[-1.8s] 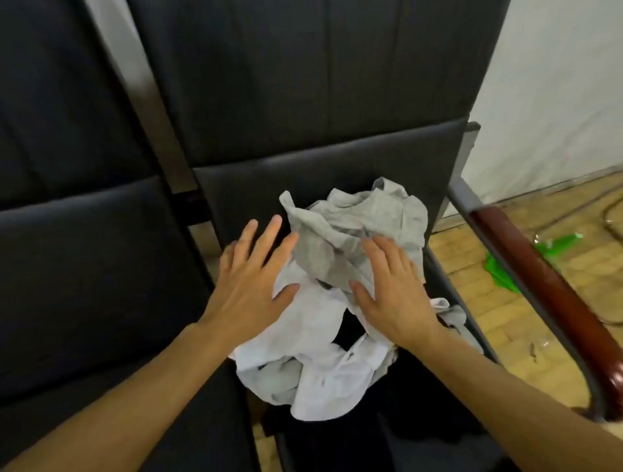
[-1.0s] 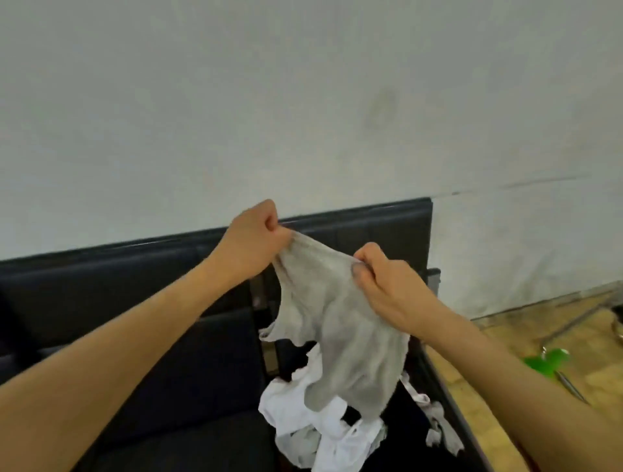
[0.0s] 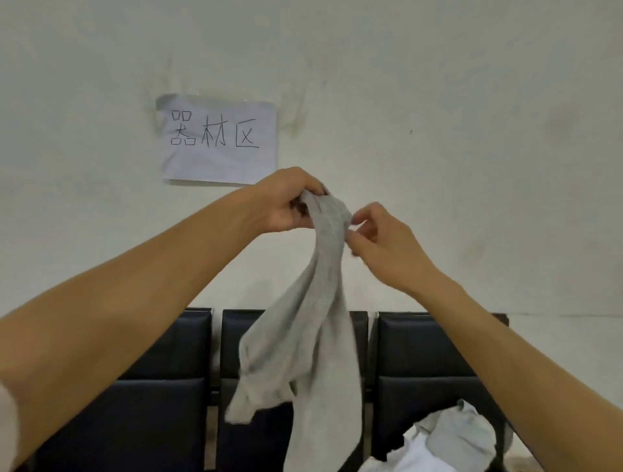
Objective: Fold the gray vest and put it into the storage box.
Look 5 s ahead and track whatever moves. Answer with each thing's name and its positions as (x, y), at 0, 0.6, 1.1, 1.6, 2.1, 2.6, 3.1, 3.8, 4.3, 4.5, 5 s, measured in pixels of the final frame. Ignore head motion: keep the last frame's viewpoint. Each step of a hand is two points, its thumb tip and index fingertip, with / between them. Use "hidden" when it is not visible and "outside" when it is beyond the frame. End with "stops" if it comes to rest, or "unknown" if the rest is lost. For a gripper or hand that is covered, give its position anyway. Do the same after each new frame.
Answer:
gray vest: (311, 336) (318, 296) (308, 259) (281, 274) (298, 283) (252, 302) (259, 314) (272, 307) (275, 325) (279, 334) (283, 344)
left hand: (318, 196)/(332, 194) (290, 215)/(296, 181) (275, 161)/(280, 162) (317, 214)/(324, 215) (284, 165)/(290, 170) (237, 203)/(244, 213) (194, 215)/(191, 217) (171, 216)/(174, 209) (170, 233)/(177, 226) (174, 242)/(185, 240) (185, 248)/(196, 243)
right hand: (342, 228)/(347, 223) (362, 237)/(359, 230) (364, 207)/(365, 211) (310, 170)/(304, 166) (315, 298)/(300, 289) (342, 276)/(332, 271) (364, 243)/(359, 244) (391, 239)/(385, 235) (390, 259)/(387, 250) (399, 273)/(392, 266) (393, 302)/(391, 298)

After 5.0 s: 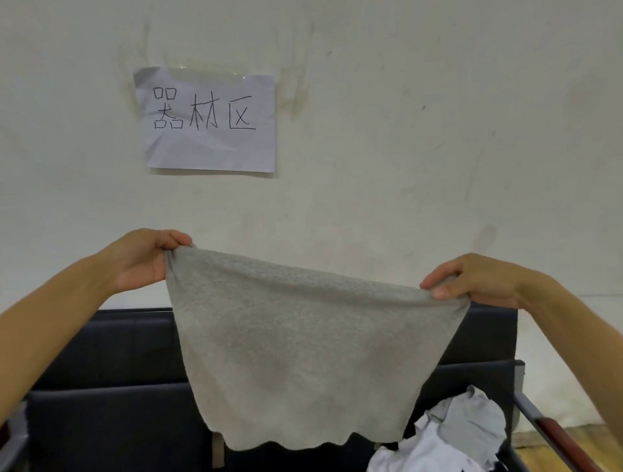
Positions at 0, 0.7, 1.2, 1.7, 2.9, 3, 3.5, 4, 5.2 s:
gray vest: (304, 355) (323, 372) (291, 390) (308, 418) outside outside outside outside outside
left hand: (181, 248)/(194, 243) (199, 296)/(192, 301) (205, 326)/(209, 333) (232, 369)/(235, 367) outside outside outside outside outside
right hand: (428, 303)/(421, 296) (425, 299)/(430, 309) (393, 372)/(392, 374) (385, 384)/(378, 378) outside outside outside outside outside

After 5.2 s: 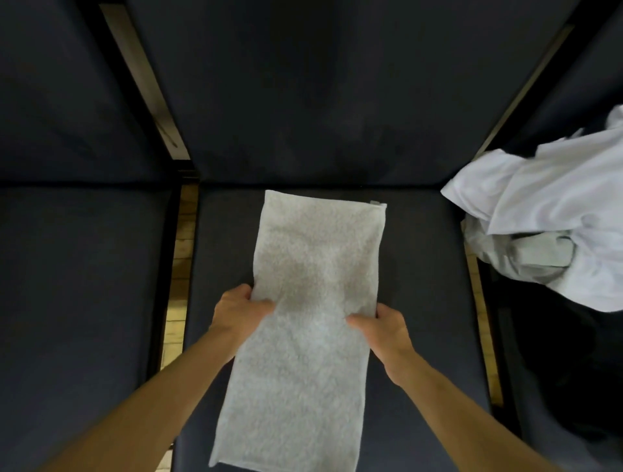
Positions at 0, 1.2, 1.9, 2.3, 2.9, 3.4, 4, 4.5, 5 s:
gray vest: (307, 331) hidden hidden hidden outside outside outside outside outside

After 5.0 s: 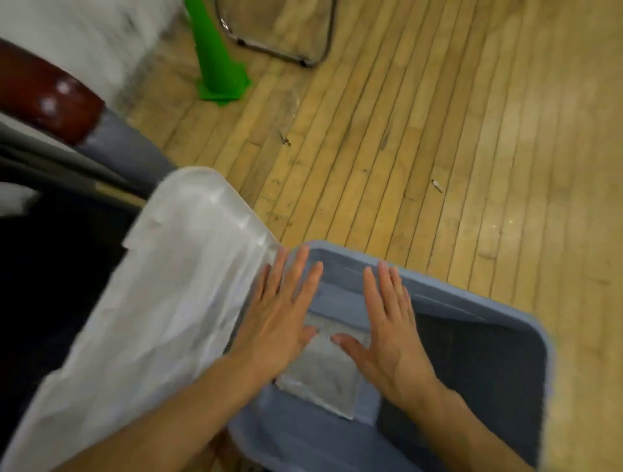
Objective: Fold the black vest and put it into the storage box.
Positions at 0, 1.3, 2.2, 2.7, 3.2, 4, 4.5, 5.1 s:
left hand: (310, 341)/(312, 264) outside unknown
right hand: (332, 329)/(367, 263) outside unknown

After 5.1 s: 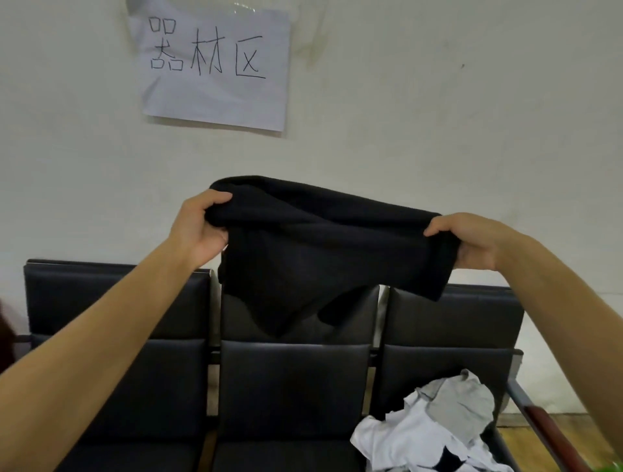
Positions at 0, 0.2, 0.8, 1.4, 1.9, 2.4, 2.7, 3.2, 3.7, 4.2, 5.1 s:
black vest: (326, 248) (325, 270) (325, 264) (317, 268) (310, 262) (309, 276) (311, 278) (317, 282) (330, 321) (358, 411) outside
left hand: (233, 195)/(243, 186) (235, 194)/(236, 204) (226, 213)/(229, 183) (211, 208)/(217, 168) (201, 186)/(208, 172) (184, 168)/(195, 160) (204, 175)/(210, 169) (176, 151)/(193, 143) (162, 196)/(190, 204) (153, 245)/(172, 268) outside
right hand: (422, 235)/(414, 233) (412, 213)/(407, 220) (429, 206)/(425, 206) (443, 204)/(436, 202) (436, 253)/(426, 233) (448, 227)/(445, 239) (455, 218)/(449, 222) (464, 224)/(461, 221) (495, 256)/(463, 240) (578, 311)/(555, 314) outside

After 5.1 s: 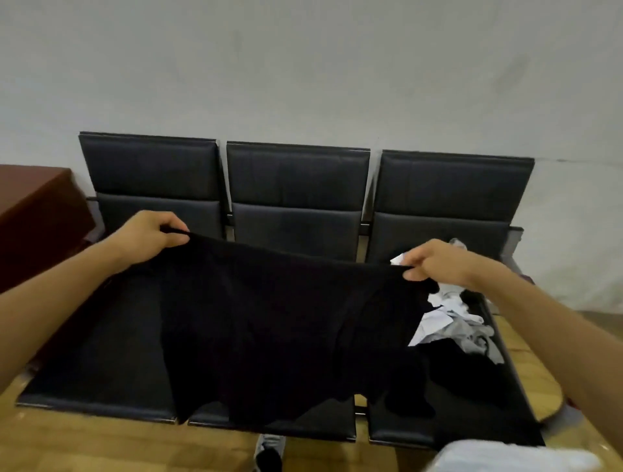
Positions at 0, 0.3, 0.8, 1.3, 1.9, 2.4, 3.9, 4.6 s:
black vest: (287, 336) (282, 343) (286, 313) (282, 326) (285, 346) (280, 347) (267, 327) (353, 143)
left hand: (187, 237)/(192, 234) (231, 286)/(233, 285) (249, 270)/(251, 267) (237, 304)/(240, 299) (225, 355)/(232, 353) (263, 353)/(262, 345) (242, 309)/(241, 314) outside
right hand: (409, 275)/(400, 277) (357, 312)/(352, 309) (342, 290)/(339, 288) (341, 320)/(338, 315) (341, 376)/(336, 372) (310, 346)/(307, 336) (295, 314)/(303, 307) (480, 72)/(479, 38)

